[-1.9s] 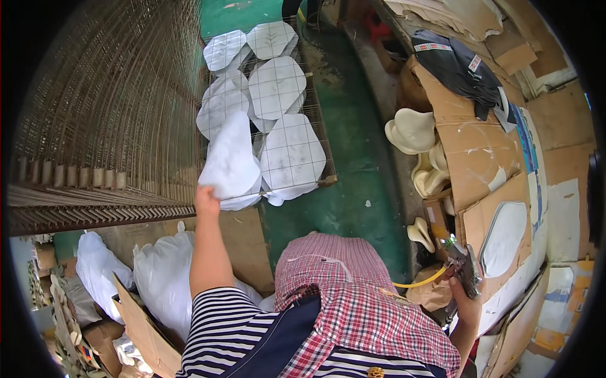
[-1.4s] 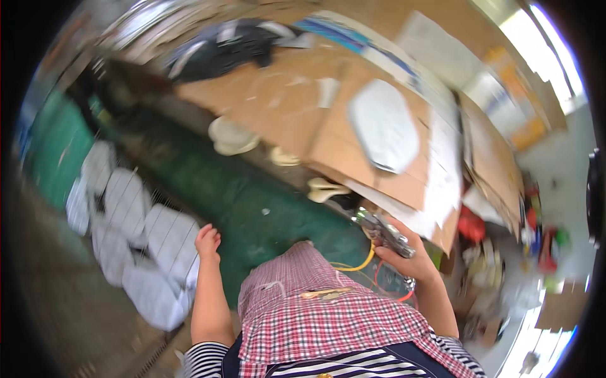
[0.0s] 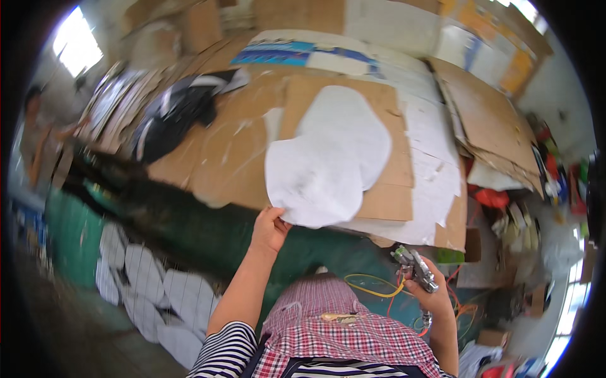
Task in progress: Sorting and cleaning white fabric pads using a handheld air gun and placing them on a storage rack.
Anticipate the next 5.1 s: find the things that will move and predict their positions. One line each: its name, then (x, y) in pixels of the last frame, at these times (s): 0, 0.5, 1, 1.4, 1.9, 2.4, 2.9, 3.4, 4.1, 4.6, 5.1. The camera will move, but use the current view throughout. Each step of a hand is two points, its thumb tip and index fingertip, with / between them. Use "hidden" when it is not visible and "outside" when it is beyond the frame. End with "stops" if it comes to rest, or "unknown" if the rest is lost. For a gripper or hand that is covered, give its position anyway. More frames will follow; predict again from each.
metal spray gun with hoses: (417, 268) (341, 284) (319, 289) (325, 292) (336, 296) (398, 288) (454, 246) (455, 241) (456, 269) (461, 260) (471, 255)
white fabric pad: (313, 180) (202, 322) (158, 325) (170, 315) (156, 303) (187, 290) stops
left hand: (284, 212)/(285, 202) (206, 311)/(197, 290) (185, 324)/(172, 321) (171, 307)/(163, 303) (182, 322)/(171, 318) (221, 298)/(216, 299) (241, 265)/(230, 257) (243, 261)/(237, 253) (233, 236)/(231, 229) (267, 179)/(266, 176) (322, 169)/(316, 161)
right hand: (408, 285)/(415, 259) (339, 303)/(335, 276) (321, 307)/(311, 280) (326, 310)/(318, 281) (334, 315)/(331, 281) (386, 305)/(395, 273) (440, 258)/(451, 234) (440, 257)/(451, 229) (445, 284)/(453, 255) (450, 274)/(458, 245) (459, 267)/(468, 239)

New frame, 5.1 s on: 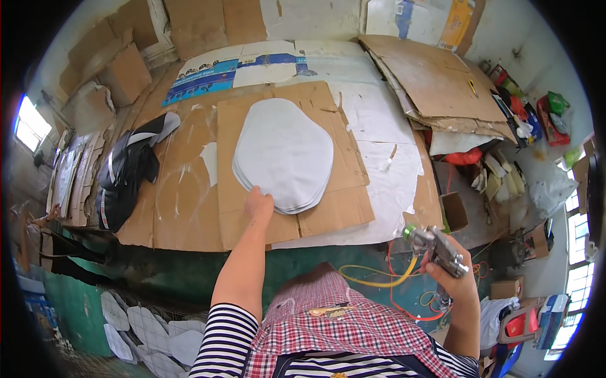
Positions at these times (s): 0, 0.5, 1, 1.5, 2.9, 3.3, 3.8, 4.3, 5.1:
metal spray gun with hoses: (437, 249) (431, 240) (423, 243) (432, 236) (434, 268) (446, 268) (417, 265) (432, 268) (428, 274)
white fabric pad: (284, 154) (284, 154) (286, 150) (282, 151) (166, 273) (171, 275) (171, 270) (168, 268) (171, 255)
left hand: (266, 196)/(258, 190) (266, 195)/(263, 195) (274, 197)/(271, 194) (283, 201)/(279, 195) (124, 289)/(122, 267) (124, 284)/(123, 264) (128, 285)/(124, 266) (127, 280)/(124, 261) (129, 272)/(126, 255)
right hand: (427, 266)/(430, 232) (423, 260)/(423, 227) (417, 265)/(415, 225) (425, 255)/(424, 222) (419, 289)/(425, 250) (427, 291)/(437, 252) (403, 286)/(407, 249) (418, 283)/(426, 248) (417, 293)/(422, 257)

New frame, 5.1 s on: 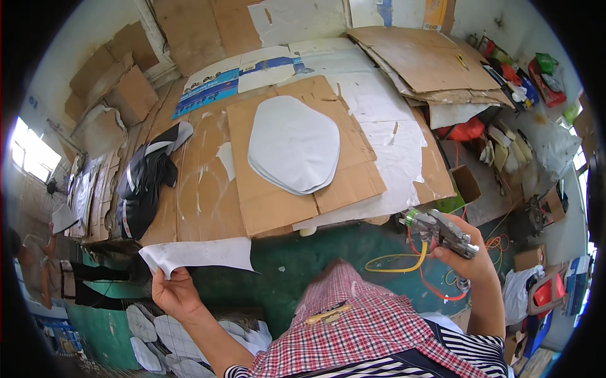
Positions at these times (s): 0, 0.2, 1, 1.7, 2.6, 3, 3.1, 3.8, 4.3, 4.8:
metal spray gun with hoses: (443, 232) (447, 211) (440, 202) (321, 279) (274, 314) (326, 275) (361, 257) (406, 234) (404, 248) (337, 261)
white fabric pad: (197, 255) (197, 258) (184, 294) (232, 342) outside stops
white fabric pad: (294, 144) (294, 144) (294, 144) (294, 144) (294, 144) (294, 144) (294, 144) (293, 152) (280, 241) (228, 349)
left hand: (156, 269)/(153, 253) (155, 271)/(151, 255) (155, 319)/(144, 304) (215, 368)/(206, 364) outside (247, 275)/(244, 271) (266, 237)/(264, 233) (300, 196)/(296, 199) (281, 270)/(278, 261) (251, 339)/(244, 319)
right hand: (436, 252)/(435, 217) (436, 233)/(436, 201) (434, 216)/(431, 191) (333, 293)/(322, 278) (285, 328)/(267, 310) (333, 293)/(321, 267) (359, 282)/(349, 254) (401, 252)/(399, 227) (402, 265)/(396, 243) (343, 278)/(329, 256)

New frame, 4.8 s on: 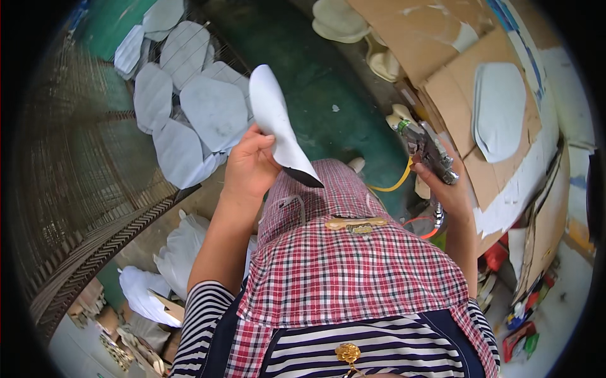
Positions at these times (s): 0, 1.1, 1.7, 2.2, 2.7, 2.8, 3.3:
metal spray gun with hoses: (427, 149) (413, 167) (407, 168) (404, 205) (396, 183) (399, 177) (423, 127)
white fabric pad: (277, 123) (205, 19) (205, 19) (220, 23) (213, 36) stops
left hand: (267, 140)/(276, 114) (201, 72)/(197, 70) (227, 92)/(227, 93) (225, 60)/(227, 62) (193, 99)/(196, 100) (193, 116)/(191, 114) (149, 202)/(134, 218)
right hand: (418, 167)/(422, 137) (407, 183)/(412, 159) (400, 183)/(403, 159) (394, 216)/(402, 194) (388, 197)/(392, 173) (391, 189)/(394, 166) (415, 139)/(414, 117)

